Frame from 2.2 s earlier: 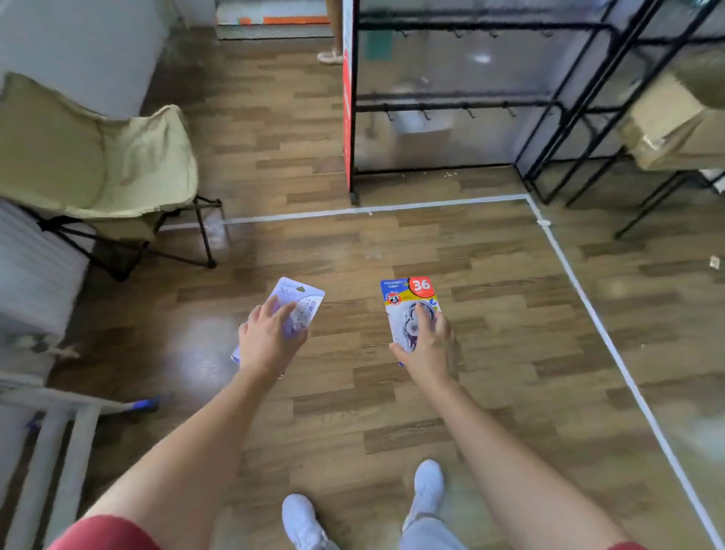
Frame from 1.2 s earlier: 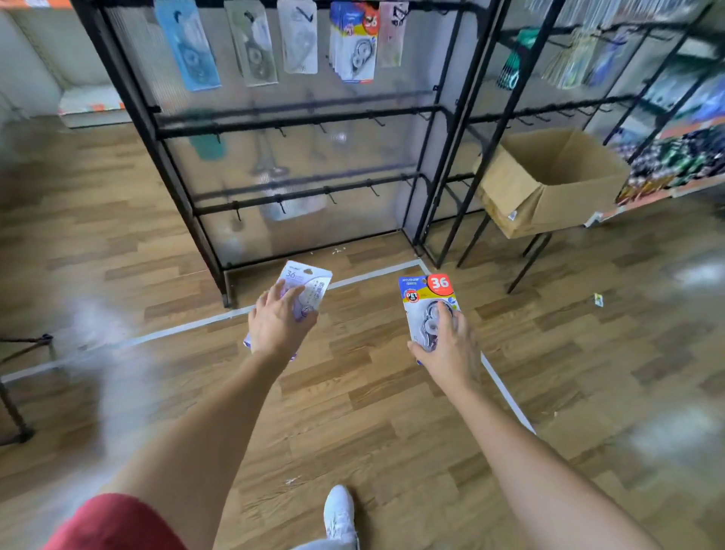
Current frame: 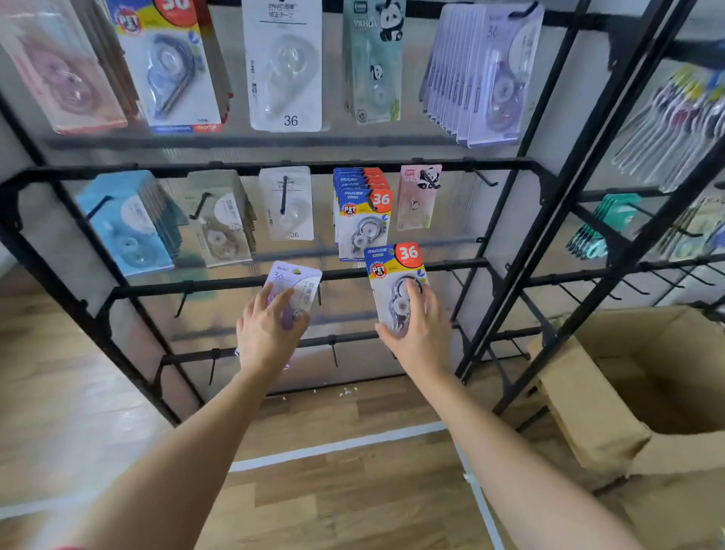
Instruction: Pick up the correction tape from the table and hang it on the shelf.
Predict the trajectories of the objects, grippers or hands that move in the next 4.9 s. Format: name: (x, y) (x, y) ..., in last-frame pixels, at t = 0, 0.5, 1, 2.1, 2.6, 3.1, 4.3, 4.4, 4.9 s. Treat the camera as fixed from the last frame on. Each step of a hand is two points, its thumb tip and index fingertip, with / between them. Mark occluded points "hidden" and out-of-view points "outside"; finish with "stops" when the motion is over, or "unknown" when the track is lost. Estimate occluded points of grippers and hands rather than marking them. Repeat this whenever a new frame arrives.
purple correction tape pack: (287, 304) (294, 268) (298, 256) (413, 254) (512, 145) (521, 67) (513, 75) stops
blue and red 36 correction tape pack: (399, 288) (380, 246) (368, 231) (367, 225) stops
left hand: (303, 315)/(289, 290) (310, 277)/(299, 254) (314, 266)/(301, 242) (414, 261)/(395, 227) (402, 200)/(393, 168) (392, 196)/(386, 173) (391, 195)/(384, 174) (394, 207)/(385, 180) (353, 309)/(337, 271)
right hand: (377, 325)/(408, 285) (357, 278)/(385, 242) (345, 262)/(374, 218) (431, 251)/(425, 247) (544, 132)/(536, 131) (548, 43)/(540, 34) (513, 151)/(527, 124) (508, 167)/(518, 139) (431, 284)/(445, 238)

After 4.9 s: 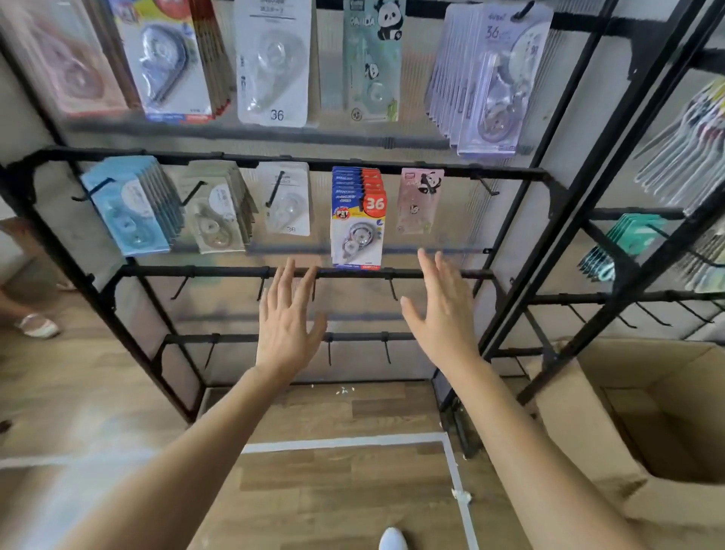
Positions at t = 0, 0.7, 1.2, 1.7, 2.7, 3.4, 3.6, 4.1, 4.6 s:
left hand: (322, 312)/(312, 272) (208, 542)/(187, 483) outside unknown
right hand: (404, 294)/(423, 248) (318, 497)/(328, 427) outside unknown

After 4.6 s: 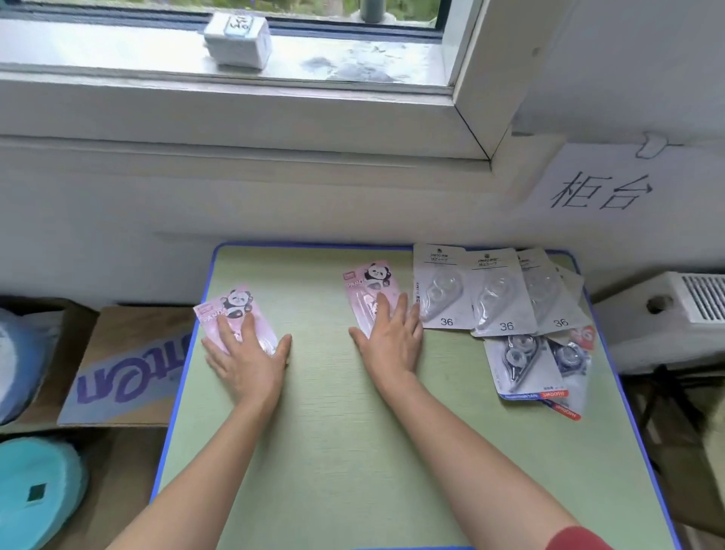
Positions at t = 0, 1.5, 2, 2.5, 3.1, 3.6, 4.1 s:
pink panda correction tape pack: (236, 325) (253, 422) outside outside hidden hidden hidden
pink panda correction tape pack: (375, 297) (377, 456) outside outside hidden hidden hidden
left hand: (285, 337)/(246, 314) (273, 453)/(279, 413) outside outside unknown
right hand: (353, 322)/(386, 290) (351, 489)/(389, 464) outside unknown

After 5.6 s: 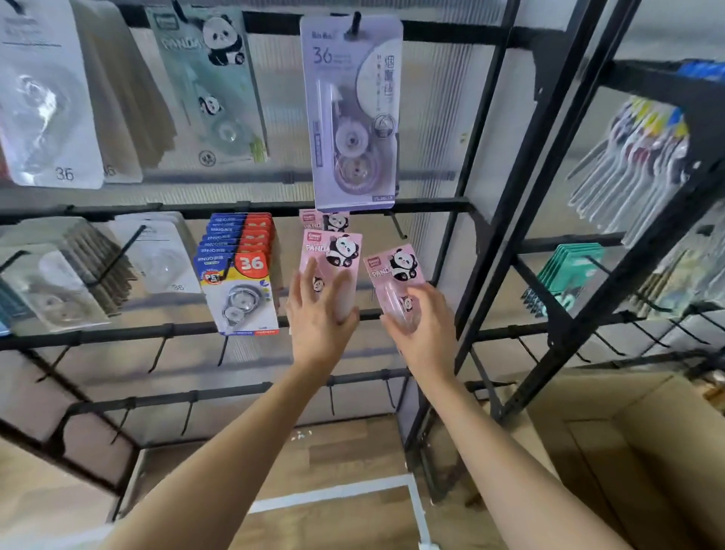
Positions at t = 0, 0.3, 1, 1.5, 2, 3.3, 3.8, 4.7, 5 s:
pink panda correction tape pack: (327, 276) (324, 272) (330, 244) (321, 225) (321, 225) hidden hidden hidden hidden
pink panda correction tape pack: (399, 288) (397, 288) (391, 284) (337, 268) (338, 271) (328, 248) (328, 248) hidden hidden
left hand: (353, 312)/(345, 270) (350, 304)/(341, 265) (333, 285)/(331, 247) (283, 266)/(287, 237) (264, 254)/(261, 223) (261, 342)/(272, 295) (192, 506)/(193, 444) unknown
right hand: (383, 311)/(405, 293) (383, 312)/(402, 293) (376, 311)/(396, 286) (322, 292)/(342, 271) (323, 302)/(343, 280) (321, 330)/(331, 301) (274, 462)/(277, 425) outside unknown

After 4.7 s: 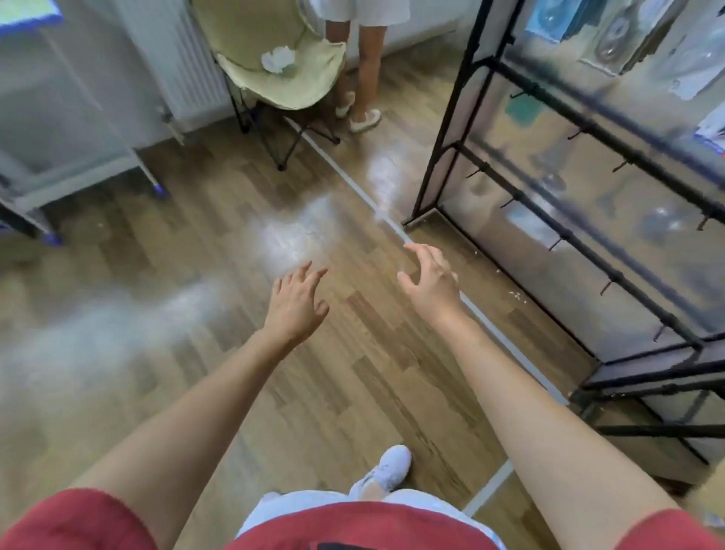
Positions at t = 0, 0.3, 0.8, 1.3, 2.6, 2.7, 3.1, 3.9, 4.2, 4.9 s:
left hand: (322, 299)/(322, 262) (153, 343)/(134, 297) outside outside outside outside outside outside outside outside
right hand: (400, 272)/(405, 245) (234, 300)/(245, 262) (39, 311)/(45, 273) outside outside outside outside outside outside outside

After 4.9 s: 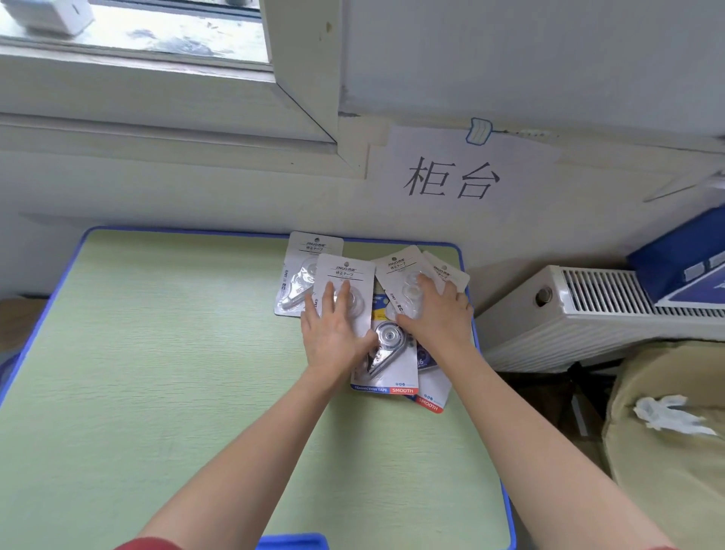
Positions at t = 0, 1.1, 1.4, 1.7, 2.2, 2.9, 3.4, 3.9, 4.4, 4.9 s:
white correction tape pack: (342, 301) (413, 469) outside outside outside hidden hidden hidden hidden hidden
white correction tape pack: (410, 287) (526, 532) outside outside hidden hidden hidden hidden hidden hidden
left hand: (377, 322)/(341, 276) (444, 548)/(416, 438) outside/(503, 544) outside outside unknown
right hand: (395, 311)/(422, 273) outside/(556, 528) outside outside unknown

